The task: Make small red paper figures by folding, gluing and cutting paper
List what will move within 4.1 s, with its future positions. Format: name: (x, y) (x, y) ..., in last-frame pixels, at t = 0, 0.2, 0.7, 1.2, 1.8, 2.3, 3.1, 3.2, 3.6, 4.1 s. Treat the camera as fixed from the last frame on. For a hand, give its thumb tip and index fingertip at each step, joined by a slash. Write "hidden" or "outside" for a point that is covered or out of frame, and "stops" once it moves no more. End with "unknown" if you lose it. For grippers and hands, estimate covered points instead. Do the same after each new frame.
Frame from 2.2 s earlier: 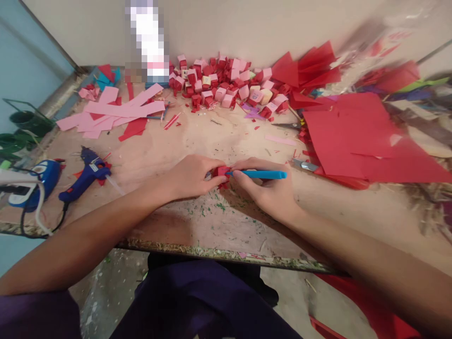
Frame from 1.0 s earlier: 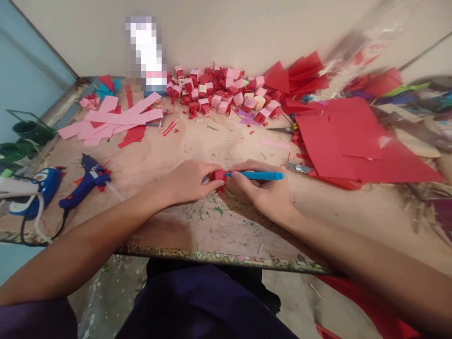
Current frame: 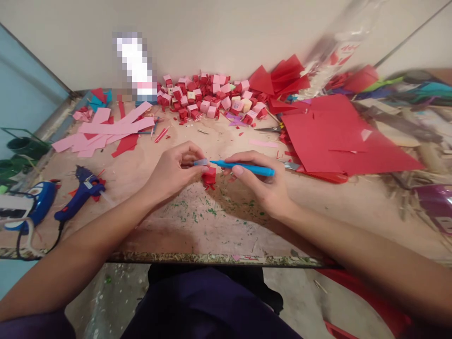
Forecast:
small red paper figure: (209, 177) (209, 177) (209, 177) (209, 177) (209, 177) (206, 174) (209, 167) (210, 165) (256, 117) (350, 21)
blue pen: (244, 168) (241, 166) (235, 168) (232, 171) (252, 143) (231, 153) stops
clear pen cap: (201, 163) (202, 163) (205, 172) (200, 171) (222, 139) (218, 144) stops
left hand: (211, 170)/(203, 162) (212, 169)/(203, 162) (217, 175)/(207, 169) (225, 184)/(206, 161) (214, 171)/(213, 144) (204, 174)/(214, 172) (212, 168)/(215, 167) (212, 167)/(217, 165) (193, 143)/(198, 145) (193, 152)/(192, 159)
right hand: (230, 167)/(226, 163) (227, 166)/(225, 161) (231, 165)/(224, 163) (224, 174)/(218, 165) (249, 135)/(240, 138) (234, 154)/(226, 145) (211, 175)/(207, 162) (212, 174)/(208, 163) (216, 97)/(216, 98) (348, 8)/(343, 0)

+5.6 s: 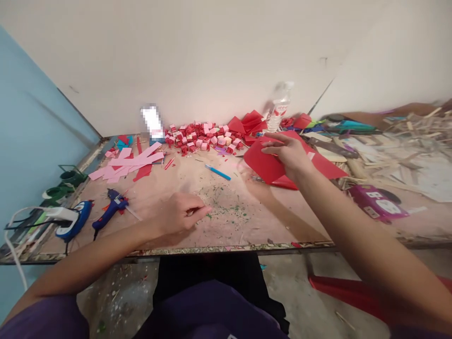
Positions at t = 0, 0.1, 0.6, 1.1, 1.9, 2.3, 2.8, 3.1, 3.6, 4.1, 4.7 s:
red paper sheet: (267, 160) (249, 165) (202, 179) (204, 191) (209, 177) (208, 176) (204, 175) (204, 180) (203, 175) (201, 178) (191, 166)
left hand: (208, 208)/(195, 220) (207, 201)/(202, 210) (189, 174)/(195, 186) (198, 185)/(197, 189) (203, 206)/(201, 201) (198, 197)/(200, 199) (194, 187)/(188, 184) (194, 188)/(191, 193) (194, 188)/(191, 196) (193, 187)/(190, 198) (189, 183)/(188, 193)
right hand: (261, 151)/(261, 136) (246, 152)/(245, 137) (205, 171)/(209, 155) (200, 184)/(200, 180) (207, 175)/(209, 177) (207, 175)/(206, 179) (198, 188)/(196, 185) (197, 188)/(198, 184) (197, 186)/(197, 188) (197, 185)/(196, 189) (191, 195)/(191, 198)

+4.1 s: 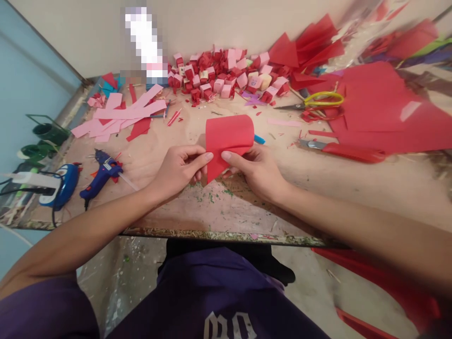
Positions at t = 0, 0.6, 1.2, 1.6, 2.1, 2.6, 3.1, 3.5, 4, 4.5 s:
red paper sheet: (228, 138) (212, 117) (206, 101) (204, 96) (218, 110) (222, 122) (221, 146) (195, 124) (219, 116) (223, 150)
left hand: (213, 154)/(208, 170) (208, 147)/(206, 163) (204, 142)/(203, 161) (204, 142)/(202, 160) (213, 151)/(206, 168) (212, 153)/(204, 169) (212, 154)/(205, 169) (209, 156)/(207, 158) (202, 139)/(193, 125) (200, 145)/(204, 146)
right hand: (221, 151)/(218, 157) (212, 166)/(209, 170) (206, 174)/(207, 179) (205, 179)/(208, 185) (214, 163)/(211, 172) (228, 145)/(217, 164) (237, 134)/(224, 154) (217, 164)/(213, 144) (229, 147)/(225, 149) (233, 148)/(230, 147)

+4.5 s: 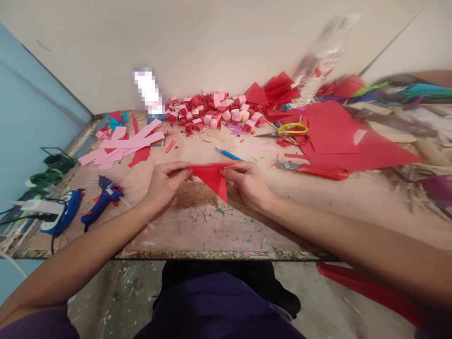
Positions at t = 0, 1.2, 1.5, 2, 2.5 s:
red paper sheet: (210, 173) (211, 200) (210, 198) (212, 204) (210, 207)
left hand: (191, 170)/(195, 171) (202, 175)/(197, 191) (201, 172)/(194, 190) (204, 178)/(202, 191) (204, 181)/(199, 193)
right hand: (219, 171)/(216, 171) (211, 175)/(211, 182) (213, 174)/(213, 181) (210, 178)/(209, 187) (209, 178)/(213, 191)

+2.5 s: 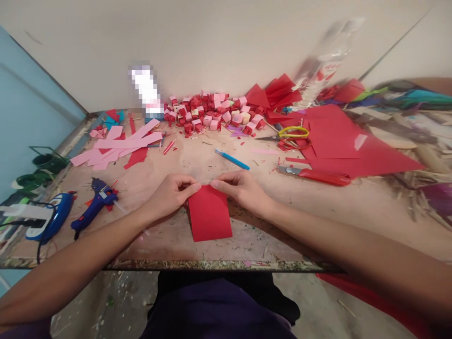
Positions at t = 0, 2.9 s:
red paper sheet: (210, 213) (198, 186)
red utility knife: (316, 175) (261, 186)
left hand: (204, 186)/(198, 198) (192, 220)/(203, 219)
right hand: (209, 183)/(212, 196) (263, 181)/(258, 188)

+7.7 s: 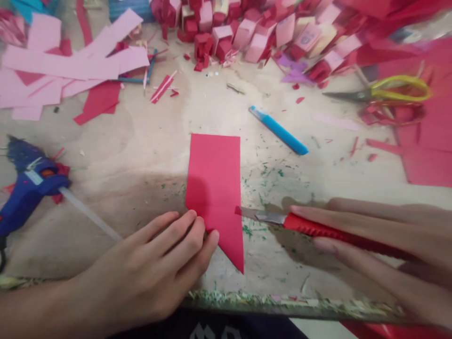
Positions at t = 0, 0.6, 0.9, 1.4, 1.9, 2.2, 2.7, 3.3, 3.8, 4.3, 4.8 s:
red paper sheet: (214, 181) (219, 167) hidden (272, 204) (271, 192) (265, 186) (267, 178) (271, 177) (264, 215) (256, 239) (260, 239)
red utility knife: (321, 232) (336, 163) (349, 165) stops
left hand: (195, 262)/(214, 238) (228, 214)/(225, 209) unknown
right hand: (314, 237)/(289, 218) (400, 191)/(373, 169) unknown

